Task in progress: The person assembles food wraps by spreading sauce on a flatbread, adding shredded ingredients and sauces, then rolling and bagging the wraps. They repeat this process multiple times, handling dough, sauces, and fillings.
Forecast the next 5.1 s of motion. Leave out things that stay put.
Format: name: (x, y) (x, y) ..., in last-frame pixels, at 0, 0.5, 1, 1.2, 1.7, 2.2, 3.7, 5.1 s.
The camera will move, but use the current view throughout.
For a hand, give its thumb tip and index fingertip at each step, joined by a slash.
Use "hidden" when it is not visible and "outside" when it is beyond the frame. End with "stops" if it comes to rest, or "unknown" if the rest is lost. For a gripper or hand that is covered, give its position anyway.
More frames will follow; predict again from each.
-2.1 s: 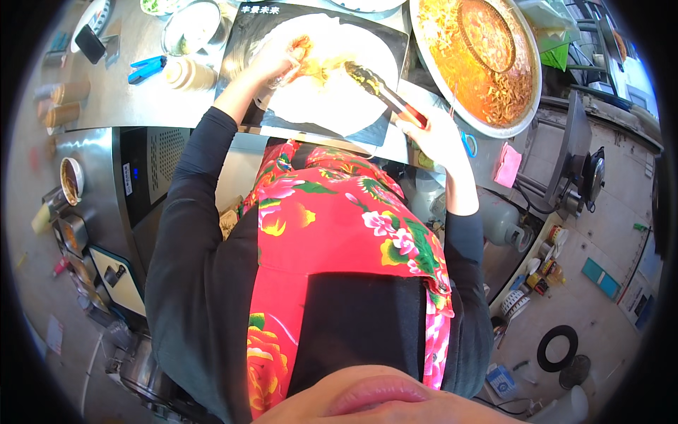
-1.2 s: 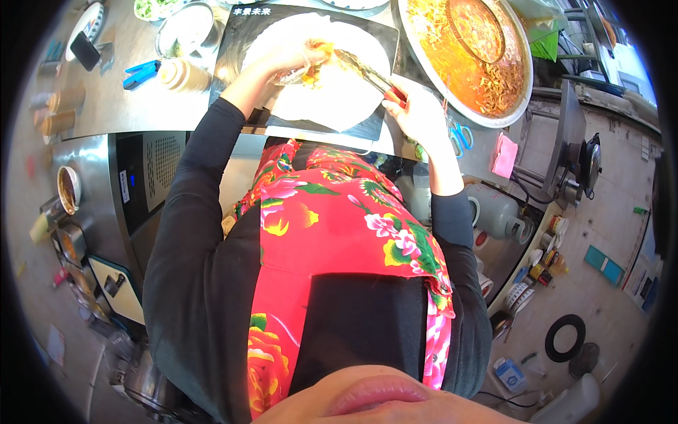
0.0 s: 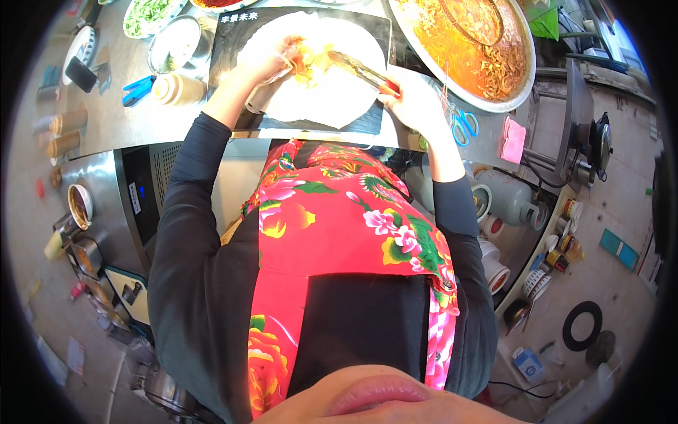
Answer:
red-handled metal tongs: (367, 73) (355, 83) (351, 72) (366, 80) (353, 76) (353, 79) (367, 76) (365, 76)
piece of braised meat: (304, 56) (305, 69) (306, 64) (302, 62) (293, 59) (311, 67) (293, 38) (288, 50)
left hand: (305, 54)/(303, 44) (300, 66)/(301, 56) (306, 53)/(309, 47) (298, 53)/(298, 45) (288, 56)/(286, 41) (308, 65)/(311, 52) (287, 32)/(286, 22) (290, 42)/(288, 34)
right hand: (384, 95)/(388, 79) (370, 106)/(377, 87) (380, 100)/(386, 88) (375, 99)/(381, 89) (378, 108)/(383, 85) (380, 100)/(383, 74) (380, 98)/(387, 80) (371, 96)/(375, 79)

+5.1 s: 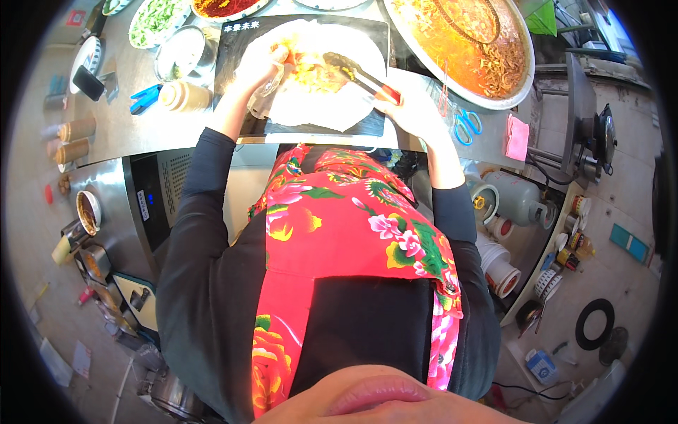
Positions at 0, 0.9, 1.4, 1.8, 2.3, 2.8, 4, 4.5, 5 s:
red-handled metal tongs: (364, 78) (357, 78) (351, 78) (353, 78) (352, 76) (369, 100) (490, 49) (487, 45) (426, 15)
piece of braised meat: (288, 56) (287, 56) (305, 62) (302, 60) (301, 60) (310, 63) (320, 76) stops
left hand: (290, 49)/(288, 41) (282, 50)/(283, 43) (302, 63)/(307, 55) (293, 57)/(292, 50) (293, 57)/(292, 49) (294, 50)/(292, 41) (409, 90)/(415, 90) (411, 87)/(413, 89) (417, 96)/(422, 98)
right hand: (371, 98)/(375, 81) (375, 101)/(376, 84) (371, 97)/(378, 82) (372, 104)/(379, 88) (370, 98)/(375, 82) (381, 119)/(388, 104) (499, 51)/(499, 52) (495, 46)/(497, 48) (438, 16)/(439, 13)

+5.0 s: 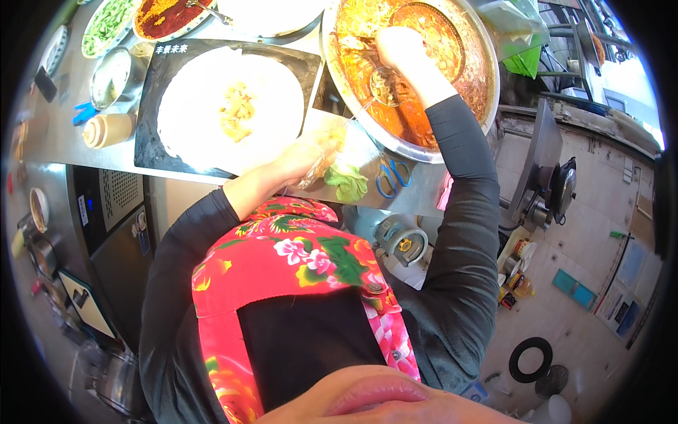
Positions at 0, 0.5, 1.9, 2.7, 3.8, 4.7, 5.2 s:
red-handled metal tongs: (373, 45) (413, 72) (489, 94) (473, 85) (486, 66) (290, 119) (276, 118)
piece of braised meat: (237, 109) (237, 109) (250, 134) (220, 144) (220, 144) (220, 144) hidden
bunch of braised shredded strips: hidden (374, 64) (468, 63) (445, 68) (464, 28) (253, 114) (230, 111)
left hand: (334, 140)/(341, 141) (311, 133)/(317, 129) (235, 150)/(246, 134) (142, 220)/(152, 201) (122, 216)/(132, 200) (130, 208)/(142, 194) (210, 98)/(212, 91)
right hand: (386, 48)/(390, 44) (430, 89)/(432, 61) (484, 111)/(494, 95) (450, 92)/(460, 79) (492, 102)/(510, 83) (298, 140)/(303, 109) (306, 133)/(301, 107)

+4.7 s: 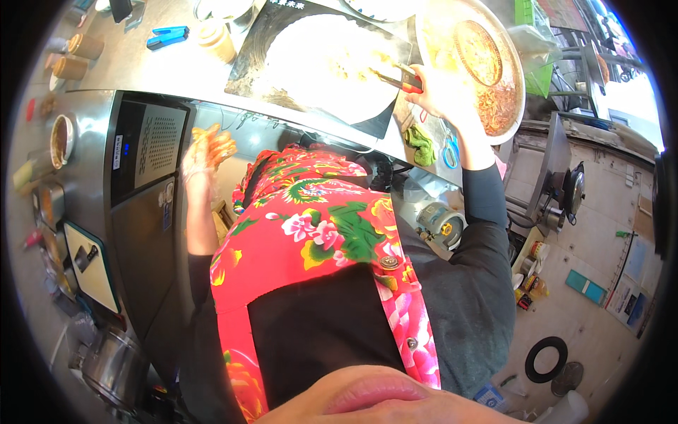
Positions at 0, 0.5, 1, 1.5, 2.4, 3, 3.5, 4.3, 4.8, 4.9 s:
red-handled metal tongs: (396, 78) (385, 75) (385, 62) outside (393, 68) (373, 104) (415, 30) (414, 52) (400, 78) (384, 39)
bunch of braised shredded strips: (367, 68) (338, 65) (338, 62) (343, 55) stops
bunch of yellow shredded potato: hidden hidden hidden outside (375, 52) (352, 49) stops
left hand: (207, 132)/(219, 126) (313, 53)/(311, 51) (316, 46)/(313, 37) (293, 65)/(299, 56) (313, 44)/(316, 38) outside (356, 38)/(366, 24) outside outside outside
right hand: (403, 95)/(407, 74) (409, 91)/(407, 71) (406, 67)/(405, 46) outside (399, 89)/(400, 68) (382, 139)/(398, 109) (413, 53)/(429, 37) (401, 63)/(419, 62) (382, 79)/(405, 84) (370, 49)/(392, 54)

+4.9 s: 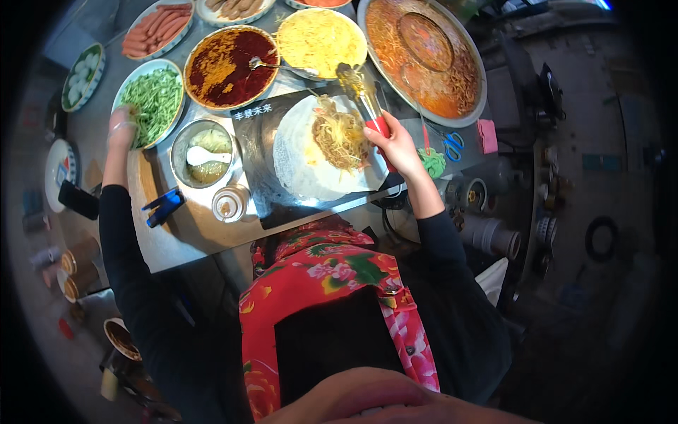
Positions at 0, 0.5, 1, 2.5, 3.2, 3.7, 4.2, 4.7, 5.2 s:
red-handled metal tongs: (368, 108) (386, 98) (362, 74) hidden hidden hidden hidden hidden hidden
handful of cucumber strips: (133, 112) (226, 102) (354, 142) hidden hidden hidden hidden hidden hidden
left hand: (133, 115)/(133, 110) (207, 109)/(205, 97) (337, 146)/(336, 124) (365, 388)/(357, 389) (423, 398)/(419, 400) (417, 421)/(413, 423) outside outside outside
right hand: (367, 132)/(378, 114) (374, 119)/(383, 97) (352, 96)/(358, 76) (293, 302)/(279, 318) (349, 373)/(346, 376) (340, 398)/(338, 397) outside (331, 420)/(333, 420) (332, 420)/(334, 421)

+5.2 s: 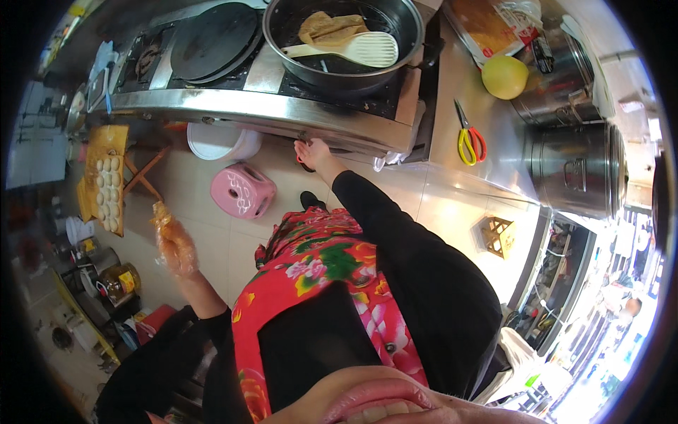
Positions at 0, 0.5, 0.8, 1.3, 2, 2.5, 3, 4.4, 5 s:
squeeze bottle of tan sauce: (606, 270) (606, 270) (606, 270) (606, 270) (606, 270) (606, 270) (605, 281) (602, 304) (611, 295)
left hand: (160, 228)/(161, 212) (401, 147)/(417, 144) (531, 211)/(537, 214) (575, 248)/(577, 258) (602, 249)/(602, 252) (596, 249)/(593, 252) (595, 266)/(593, 271) (591, 282)/(587, 285) (595, 263)/(591, 265)
right hand: (312, 136)/(304, 137) (434, 217)/(430, 214) (492, 262)/(492, 258) (564, 274)/(567, 274) (585, 274)/(583, 273) (583, 271)/(582, 265) (587, 277)/(586, 270) (587, 310)/(586, 310) (597, 291)/(597, 293)

